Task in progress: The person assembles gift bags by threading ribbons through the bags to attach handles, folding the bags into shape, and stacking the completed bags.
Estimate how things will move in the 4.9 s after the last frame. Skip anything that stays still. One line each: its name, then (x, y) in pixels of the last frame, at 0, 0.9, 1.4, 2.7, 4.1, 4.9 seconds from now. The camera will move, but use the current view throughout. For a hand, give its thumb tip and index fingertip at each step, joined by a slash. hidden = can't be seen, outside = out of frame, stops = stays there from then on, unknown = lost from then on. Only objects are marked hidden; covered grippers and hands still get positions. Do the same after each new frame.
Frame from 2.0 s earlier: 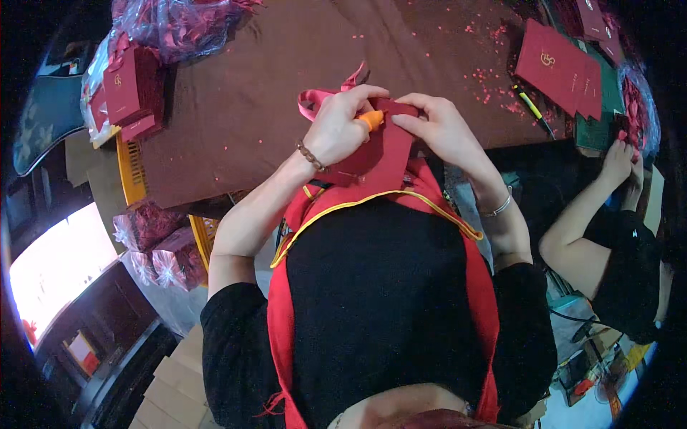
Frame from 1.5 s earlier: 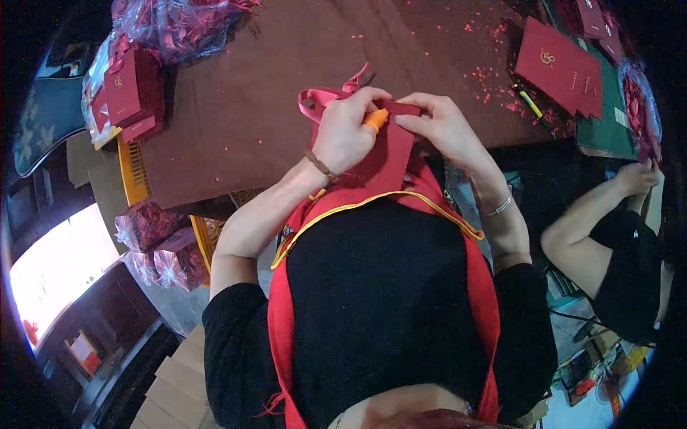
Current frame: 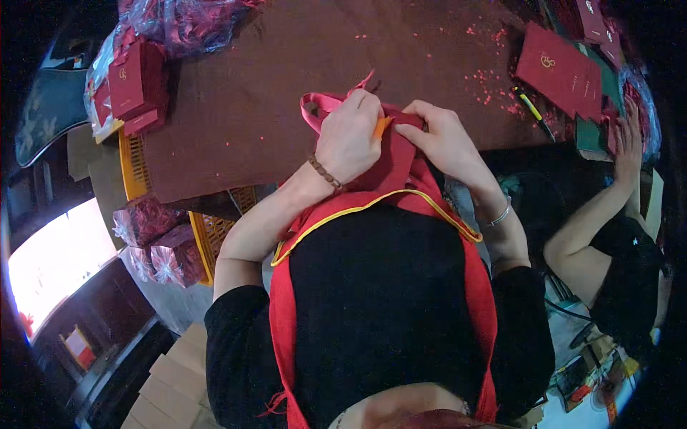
red gift bag with gold logo: (381, 159) (377, 161) (349, 161) (341, 160) (363, 104) (358, 104)
pink satin ribbon: (317, 101) (309, 104) (320, 151) (318, 144) (336, 40) (328, 39)
left hand: (380, 119)/(375, 115) (379, 126)/(382, 117) (358, 109)/(356, 107) (366, 86)/(376, 82) (307, 49)/(301, 48) (246, 79)/(250, 66)
right hand: (400, 126)/(402, 118) (398, 123)/(396, 111) (380, 126)/(374, 114) (371, 129)/(368, 118) (371, 82)/(370, 72) (352, 79)/(350, 64)

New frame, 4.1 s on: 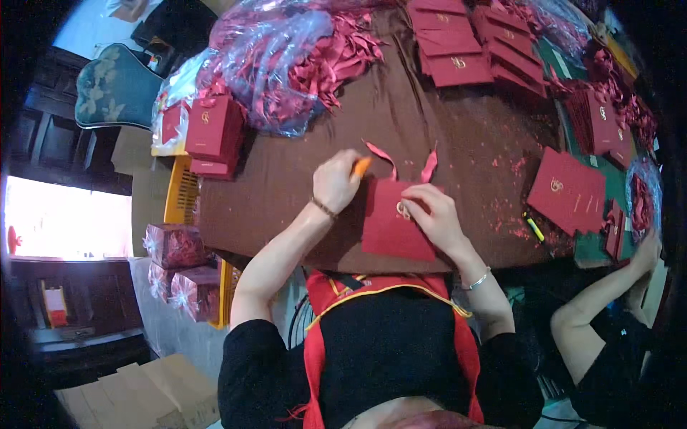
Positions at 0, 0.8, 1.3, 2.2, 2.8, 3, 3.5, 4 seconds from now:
red gift bag with gold logo: (398, 221) (395, 219) (397, 221) (402, 231) (401, 235) stops
pink satin ribbon: hidden (343, 160) (294, 190) (309, 202) (310, 208) (310, 208) stops
left hand: (364, 162)/(359, 158) (311, 174)/(316, 163) (352, 158)/(351, 142) (380, 203)/(380, 197) (381, 208)/(377, 206) (382, 210)/(378, 207) (385, 209)/(381, 205) (390, 215)/(384, 212)
right hand: (408, 204)/(408, 195) (394, 196)/(395, 184) (397, 195)/(401, 176) (404, 205)/(399, 194) (397, 209)/(395, 198) stops

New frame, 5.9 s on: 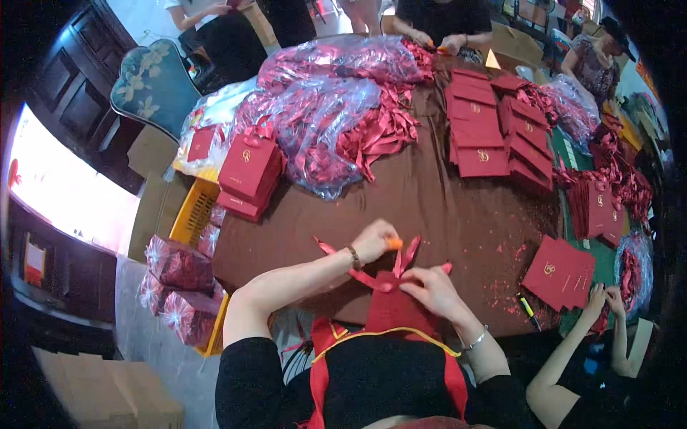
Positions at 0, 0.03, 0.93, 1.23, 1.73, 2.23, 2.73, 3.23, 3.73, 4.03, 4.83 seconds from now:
pink satin ribbon: (363, 278) (365, 278) (354, 265) (392, 249) (381, 279) (381, 280) (385, 278) (373, 275) (369, 274) (366, 270) (360, 280)
left hand: (399, 250)/(395, 251) (395, 243)/(391, 242) (343, 223)/(343, 218) (399, 275)/(399, 269) (398, 262)/(400, 257) (399, 248)/(408, 236) (385, 301)/(389, 292) (388, 296)/(391, 290) (404, 287)/(405, 275) (410, 285)/(411, 280) (408, 281)/(405, 278)
right hand: (404, 287)/(405, 280) (405, 286)/(406, 279) (416, 284)/(423, 267) (416, 289)/(421, 273) (428, 287)/(432, 278) (424, 285)/(429, 277) (423, 285)/(427, 276) (425, 286)/(430, 280) (426, 287)/(430, 280) (425, 286)/(427, 278) (424, 284)/(421, 274)

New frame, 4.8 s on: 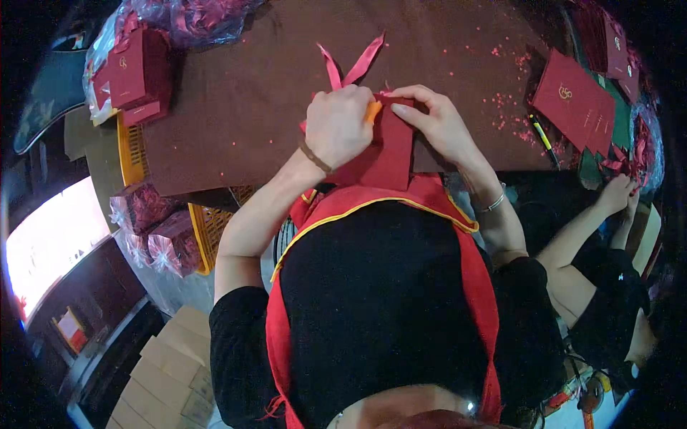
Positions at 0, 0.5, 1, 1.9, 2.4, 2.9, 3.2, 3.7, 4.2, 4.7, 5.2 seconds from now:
red gift bag with gold logo: (376, 148) (375, 152) (360, 161) (359, 159) (351, 154) (342, 154) (357, 110) (356, 132) (120, 66) (133, 57) (132, 60)
pink satin ribbon: (362, 64) (364, 66) (360, 68) (363, 65) (347, 81) (344, 35) (372, 45) (364, 55) (120, 17) (138, 22) hidden
pink satin ribbon: (304, 127) (304, 129) (334, 152) (342, 149) (348, 164) (339, 107) (373, 71) (375, 85) (108, 33) (132, 31) hidden
left hand: (372, 111)/(367, 107) (378, 114)/(376, 103) (373, 108)/(371, 104) (383, 111)/(380, 113) (348, 61)/(350, 65) (321, 15)/(332, 18) (272, 33)/(281, 20) (341, 107)/(344, 80) (132, 80)/(114, 48) (158, 45)/(146, 29) (140, 43)/(126, 29)
right hand: (396, 111)/(389, 98) (396, 116)/(389, 104) (393, 125)/(393, 112) (392, 128)/(398, 112) (387, 131)/(389, 116) (380, 139)/(379, 116) (395, 105)/(402, 65) (396, 101)/(403, 85) (391, 86)/(393, 70) (390, 93)/(389, 87) (388, 94)/(387, 89)

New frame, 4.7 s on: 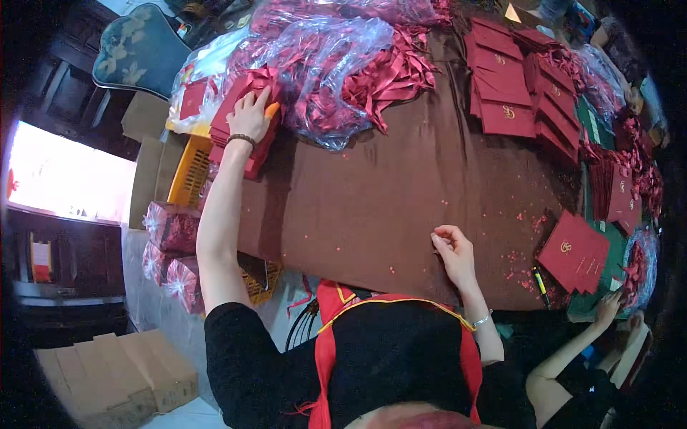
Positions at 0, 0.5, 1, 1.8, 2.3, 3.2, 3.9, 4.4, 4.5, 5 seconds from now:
pink satin ribbon: hidden hidden (400, 70) (465, 242) (436, 221) (420, 216) (411, 206) stops
left hand: (267, 109)/(263, 86) (258, 99)/(253, 76) (375, 80)/(377, 66) (432, 246)/(436, 240) (404, 196)/(410, 185) (443, 159)/(448, 157) (428, 141)/(429, 136) (476, 97)/(462, 100) (475, 96)/(458, 94) (487, 104)/(458, 94)
right hand: (435, 237)/(436, 232) (433, 237)/(433, 233) (434, 254)/(432, 248) (468, 219)/(452, 210) (474, 218)/(455, 220) (446, 238)/(442, 227) unknown

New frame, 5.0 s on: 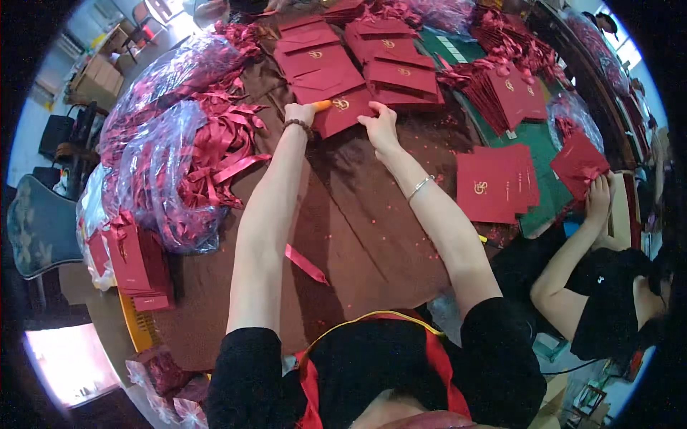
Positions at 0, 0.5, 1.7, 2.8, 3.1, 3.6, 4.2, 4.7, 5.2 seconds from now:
pink satin ribbon: (301, 261) (301, 261) (272, 254) (242, 308) (247, 302) (252, 322) (267, 329) stops
stack of flat red gift bags: (342, 109) (334, 113) (344, 296) (357, 290) (357, 285) (352, 301) (352, 315) (356, 317) (358, 319)
left hand: (326, 103)/(298, 110) (316, 106)/(319, 106) (258, 213)/(246, 202) (270, 250)/(253, 227) (259, 266)/(250, 249) (298, 269)/(296, 260) (327, 290)/(326, 280) (321, 294)/(322, 284) (331, 294)/(332, 286)
right hand: (356, 118)/(369, 103) (359, 119)/(364, 106) (370, 284)/(370, 237) (383, 287)/(386, 242) (383, 284)/(404, 225) (349, 272)/(351, 232) (353, 286)/(351, 271) (353, 282)/(349, 269) (354, 287)/(345, 271)

